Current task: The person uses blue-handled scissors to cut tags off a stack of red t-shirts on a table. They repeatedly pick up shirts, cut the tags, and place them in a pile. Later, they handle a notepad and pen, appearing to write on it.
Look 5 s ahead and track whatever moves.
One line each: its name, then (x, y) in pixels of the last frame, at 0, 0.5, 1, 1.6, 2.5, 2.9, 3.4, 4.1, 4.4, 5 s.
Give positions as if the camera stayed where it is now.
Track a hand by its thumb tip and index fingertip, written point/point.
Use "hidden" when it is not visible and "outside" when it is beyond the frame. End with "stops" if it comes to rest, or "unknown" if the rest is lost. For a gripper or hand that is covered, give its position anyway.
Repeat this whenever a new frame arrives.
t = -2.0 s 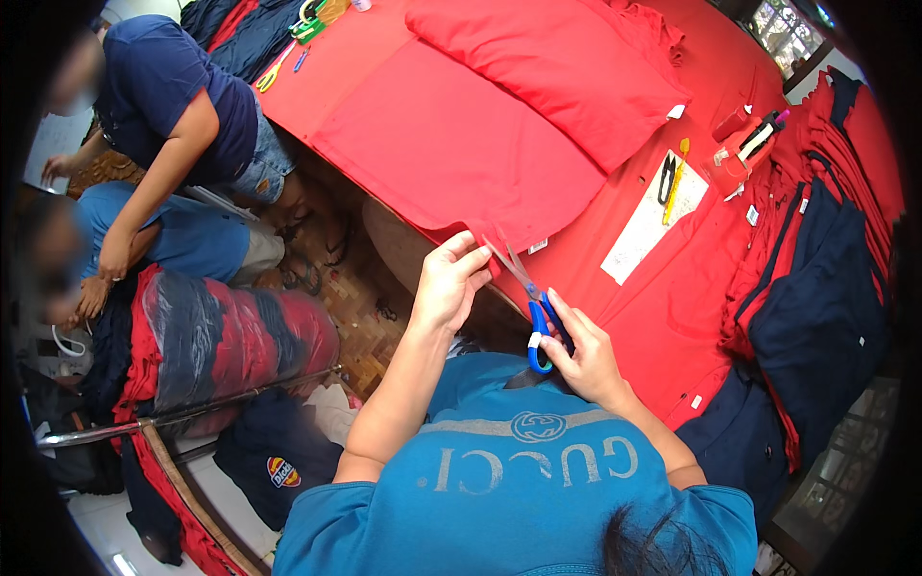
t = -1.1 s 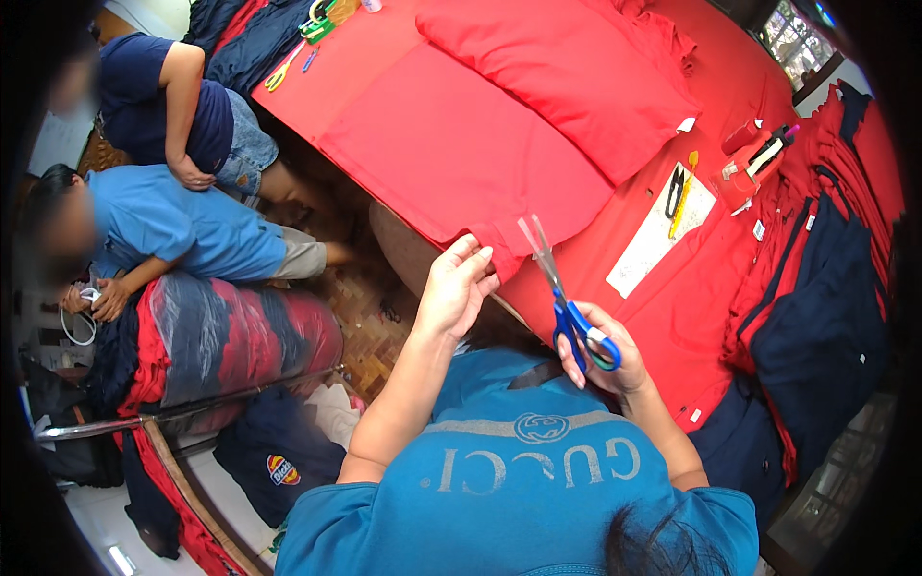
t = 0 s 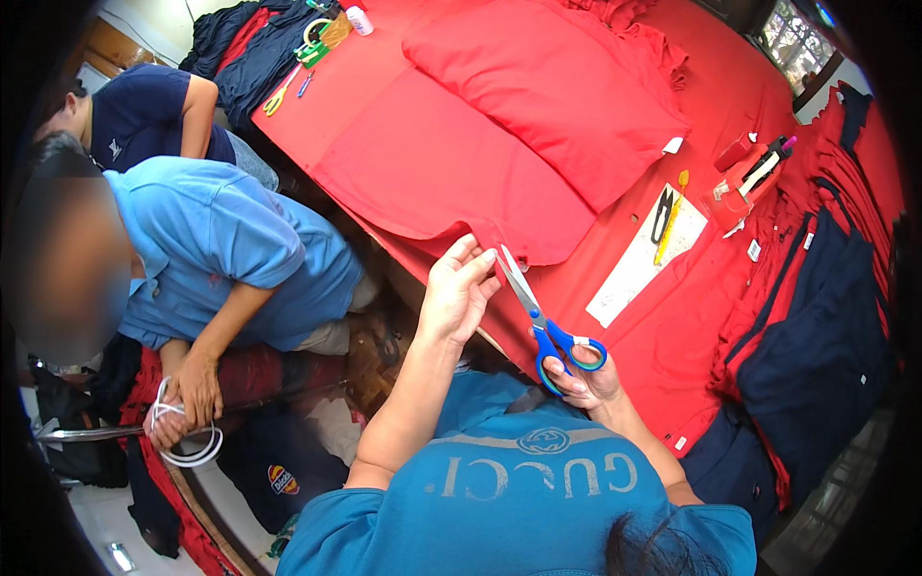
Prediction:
blue-handled scissors: (539, 320) (540, 319) (553, 299) (538, 305) (547, 259) (515, 282) (476, 219) (383, 173) (382, 177) (380, 167)
red t-shirt: (449, 170) (453, 166) (451, 169) (443, 167) (438, 183) (439, 191) (446, 179) (427, 154) (423, 149) (425, 143)
left hand: (491, 254)/(487, 237) (494, 249)/(492, 230) (478, 244)/(468, 223) (478, 248)/(464, 218) (501, 276)/(517, 286) (430, 224)/(438, 215) (337, 172)/(343, 167) (348, 159)/(346, 148) (337, 161)/(337, 149) (352, 160)/(348, 148)
right hand: (583, 343)/(532, 330) (580, 343)/(532, 330) (562, 346)/(570, 293) (547, 347)/(557, 302) (548, 305)/(557, 255) (531, 320)/(522, 279) (493, 254)/(491, 217) (403, 196)/(397, 162) (403, 202)/(394, 166) (399, 191)/(392, 158)

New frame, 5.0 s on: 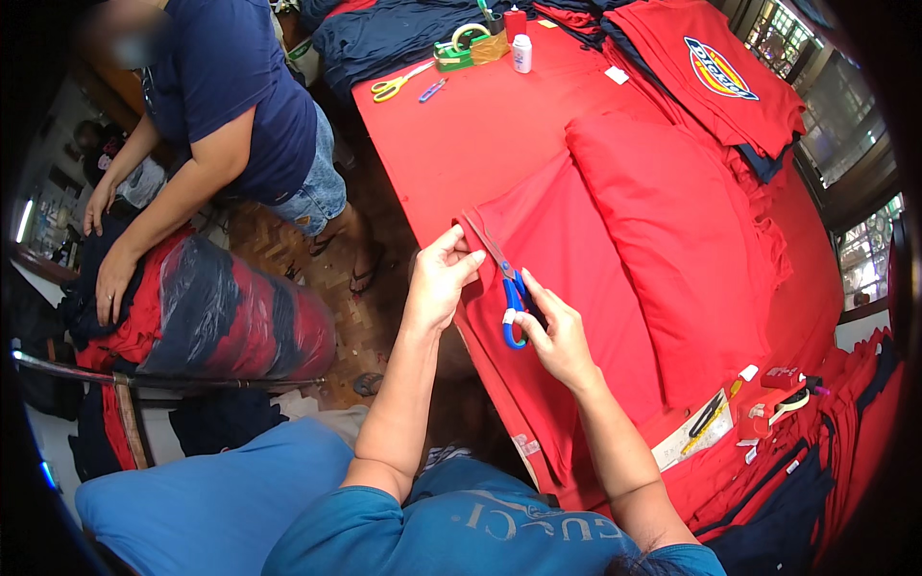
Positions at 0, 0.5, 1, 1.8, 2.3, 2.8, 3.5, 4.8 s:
blue-handled scissors: (509, 275) (528, 289) (530, 279) (537, 296) (534, 297) (532, 313) (595, 443) (811, 363)
red t-shirt: (569, 281) (577, 287) (586, 288) (583, 291) (582, 292) (579, 293) (541, 317) (713, 269)
left hand: (483, 252)/(482, 232) (468, 236)/(470, 230) (491, 246)/(495, 235) (499, 259)/(499, 237) (502, 262)/(502, 238) (492, 257)/(491, 235) (423, 212)/(389, 201) (626, 157)/(620, 128)
right hand: (519, 314)/(526, 273) (538, 328)/(545, 284) (538, 321)/(549, 272) (544, 335)/(555, 290) (545, 334)/(550, 292) (551, 345)/(537, 313) (587, 480)/(604, 440) (785, 382)/(806, 362)

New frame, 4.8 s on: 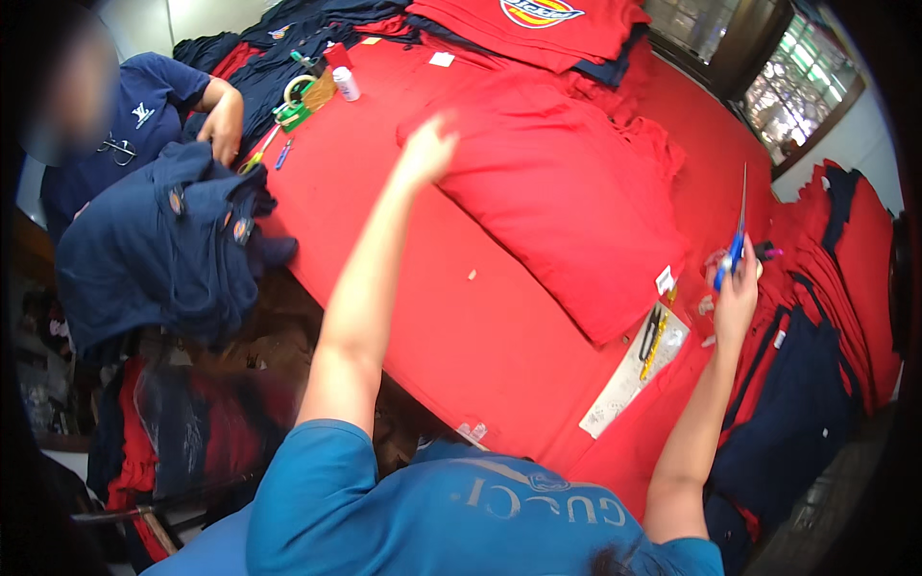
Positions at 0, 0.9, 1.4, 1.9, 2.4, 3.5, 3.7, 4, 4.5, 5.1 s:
blue-handled scissors: (739, 238) (690, 396) (685, 413) (679, 434) stops
red t-shirt: (555, 202) (579, 214) (579, 214) (568, 181) (549, 169) hidden hidden hidden hidden (484, 297)
stack of red t-shirts: (562, 209) (562, 209) (562, 209) (554, 185) (543, 182) (495, 252) (484, 256) (478, 261) (468, 240) (501, 275)
left hand: (458, 135)/(447, 110) (409, 311)/(374, 282) (516, 397)/(509, 355) (616, 306)/(621, 246) (636, 226)/(610, 180) (441, 374)/(441, 360) (480, 400)/(493, 385) (386, 422)/(407, 375) (215, 394)/(204, 289) (439, 302)/(412, 274)
right hand: (725, 267)/(741, 238) (677, 401)/(689, 381) (629, 227)/(664, 189) (648, 220)/(674, 179) (650, 184)/(654, 164) (658, 197)/(656, 214) (627, 166)/(606, 177) (634, 146)/(613, 141) outside (553, 239)/(565, 215)

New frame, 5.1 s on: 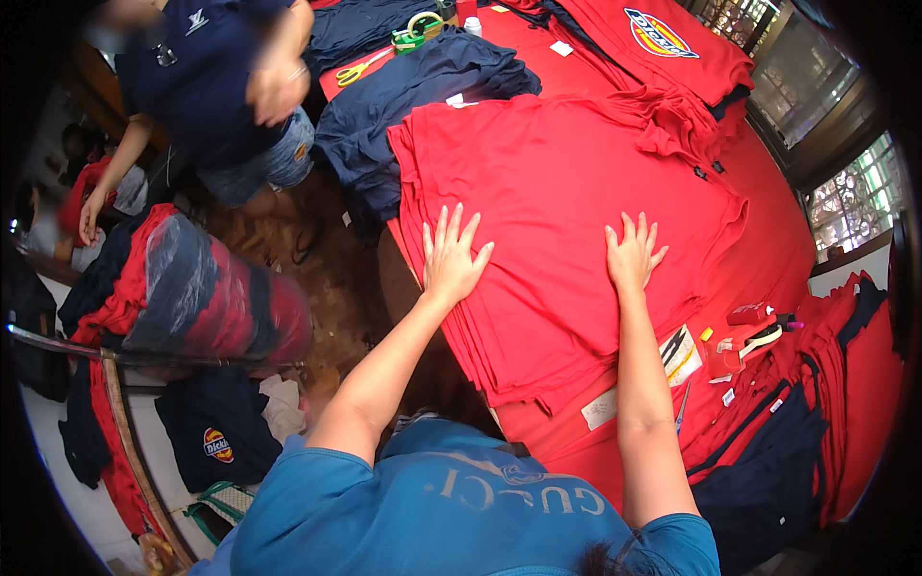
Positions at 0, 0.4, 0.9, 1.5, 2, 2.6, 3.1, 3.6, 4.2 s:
blue-handled scissors: (681, 410) (681, 410) (681, 410) (681, 410) (675, 427) (669, 435) (588, 417) (535, 381) (544, 398)
red t-shirt: (555, 230) (555, 230) (580, 247) (573, 249) (567, 249) (564, 249) (576, 264) (575, 275) (568, 275)
stack of red t-shirts: (555, 245) (566, 356) stops
left hand: (491, 248)/(474, 215) (467, 211)/(419, 184) (468, 201)/(427, 178) (413, 172)/(400, 137) (472, 280)/(446, 281) (512, 309)/(521, 300) (463, 252)/(495, 258) (481, 295)/(493, 296) (500, 323)/(508, 306)
right hand: (609, 234)/(625, 218) (646, 519)/(636, 557) (706, 440)/(719, 423) (595, 406)/(593, 389) (670, 431)/(689, 418) (661, 436)/(675, 434) (583, 427)/(593, 394) (520, 394)/(531, 359) (529, 418)/(550, 381)

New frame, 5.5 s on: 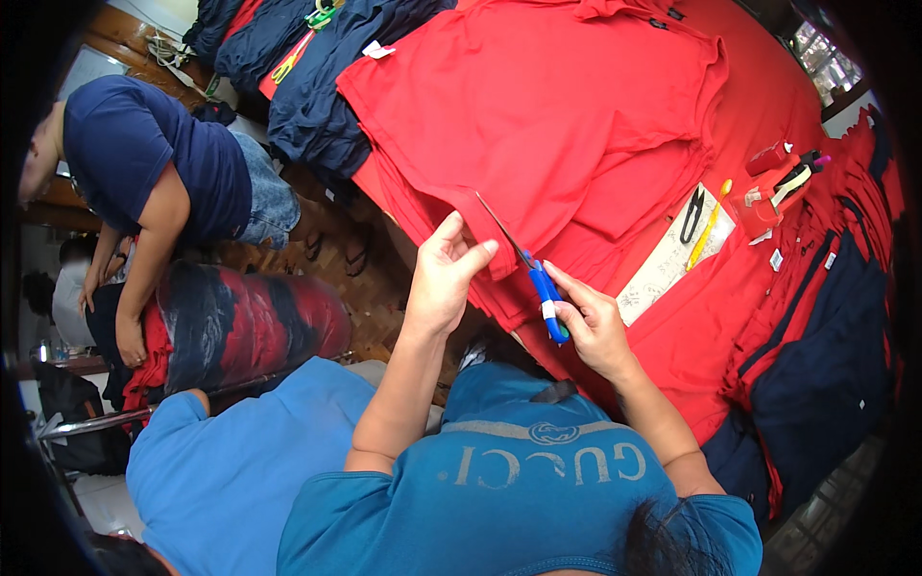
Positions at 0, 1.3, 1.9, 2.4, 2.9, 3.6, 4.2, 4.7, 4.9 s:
blue-handled scissors: (530, 265) (518, 247) (514, 236) (564, 213) (481, 272) (537, 291) (691, 151) (716, 87) (575, 175)
red t-shirt: (533, 122) (540, 119) (541, 122) (541, 135) (537, 123) (545, 114) (539, 86) (626, 81) (626, 81)
left hand: (492, 245)/(491, 220) (485, 226)/(482, 189) (478, 217)/(473, 176) (434, 223)/(423, 195) (446, 278)/(444, 273) (359, 95)/(352, 103) outside (529, 21)/outside (489, 161)/(466, 127)
right hand: (550, 311)/(549, 264) (543, 289)/(539, 244) (535, 280)/(533, 234) (576, 268)/(571, 219) (519, 301)/(504, 252) (555, 328)/(562, 281) (679, 177)/(683, 144) (711, 127)/(715, 97) (587, 229)/(587, 191)

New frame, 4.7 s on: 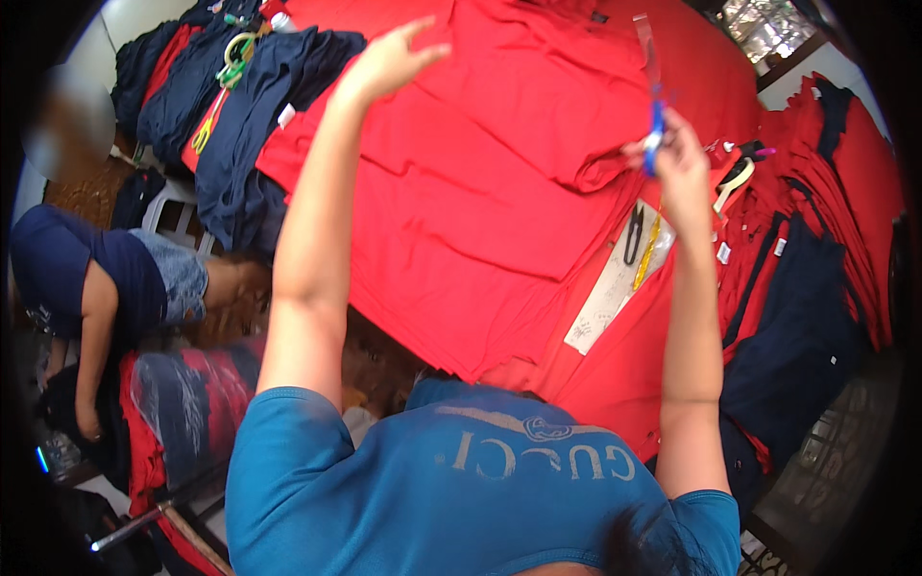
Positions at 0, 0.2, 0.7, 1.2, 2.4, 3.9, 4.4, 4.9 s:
blue-handled scissors: (657, 109) (513, 228) (484, 335) (562, 328) (500, 362) (466, 325) (470, 289) (440, 230)
red t-shirt: (447, 230) (447, 230) (447, 239) (436, 246) (435, 243) (424, 227) (410, 198) (401, 189)
left hand: (444, 54)/(422, 26) (420, 214)/(391, 182) (431, 317)/(413, 327) (446, 344)/(453, 323) (455, 347)/(449, 316) (450, 337)/(427, 286) (426, 279)/(425, 266) (273, 169)/(290, 159)
right hand: (650, 146)/(653, 110) (530, 273)/(525, 232) (507, 367)/(495, 334) (563, 387)/(566, 332) (523, 402)/(514, 363) (493, 362)/(484, 324) (475, 333)/(478, 280) (455, 282)/(454, 230)

